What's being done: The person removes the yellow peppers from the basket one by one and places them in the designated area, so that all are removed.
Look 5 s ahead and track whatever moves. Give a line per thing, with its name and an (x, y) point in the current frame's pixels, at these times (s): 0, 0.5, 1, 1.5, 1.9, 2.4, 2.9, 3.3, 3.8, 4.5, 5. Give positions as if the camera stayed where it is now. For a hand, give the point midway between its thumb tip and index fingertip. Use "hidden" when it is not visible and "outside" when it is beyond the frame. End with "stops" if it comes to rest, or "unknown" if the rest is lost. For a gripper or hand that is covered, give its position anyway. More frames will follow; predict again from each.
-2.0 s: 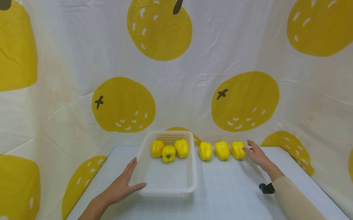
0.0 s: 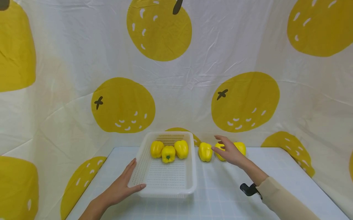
right hand: (213, 143) (205, 143) (196, 144) (186, 147) (180, 147) (177, 148) (176, 148) (177, 149) (175, 152) (174, 149) (174, 144)

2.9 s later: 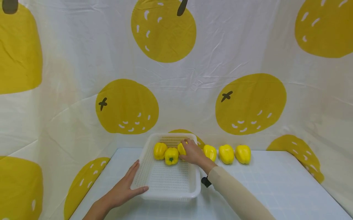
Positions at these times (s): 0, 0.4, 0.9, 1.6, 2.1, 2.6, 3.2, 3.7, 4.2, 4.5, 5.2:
yellow bell pepper: (183, 150) (182, 150) (181, 154) (180, 150) (179, 148) (179, 145) (182, 142) (191, 143) (199, 150) (206, 156) (211, 173)
right hand: (180, 150) (180, 151) (178, 154) (177, 151) (177, 146) (179, 143) (184, 139) (193, 139) (201, 147) (207, 152) (213, 169)

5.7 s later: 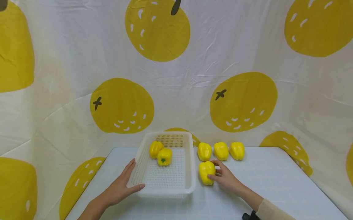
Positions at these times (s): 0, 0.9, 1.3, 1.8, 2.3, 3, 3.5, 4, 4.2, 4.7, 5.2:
yellow bell pepper: (164, 156) (164, 156) (164, 156) (164, 156) (164, 158) (170, 162) (168, 155) (172, 147) (175, 148) (184, 148) (191, 152)
right hand: (208, 170) (204, 154) (183, 150) (169, 157) (167, 161) (166, 164) (165, 151) (172, 142) (175, 143) (184, 142) (191, 145)

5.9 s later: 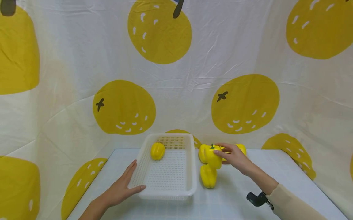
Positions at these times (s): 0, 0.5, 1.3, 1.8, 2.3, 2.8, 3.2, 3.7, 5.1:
yellow bell pepper: (213, 157) (226, 161) (228, 173) (228, 175) (227, 175) stops
right hand: (214, 149) (227, 155) (230, 166) (231, 168) (228, 169) (233, 165) (234, 161) (223, 157) (173, 147)

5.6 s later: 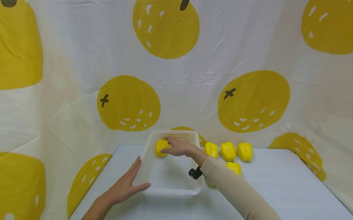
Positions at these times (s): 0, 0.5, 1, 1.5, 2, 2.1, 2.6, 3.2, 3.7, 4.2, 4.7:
yellow bell pepper: (162, 148) (162, 148) (161, 149) (160, 151) (158, 146) (158, 145) (170, 142) (188, 146) (203, 149) (223, 151) (242, 155)
right hand: (161, 146) (160, 148) (161, 147) (159, 148) (158, 143) (159, 142) (170, 139) (189, 143) (204, 146) (225, 148) (243, 151)

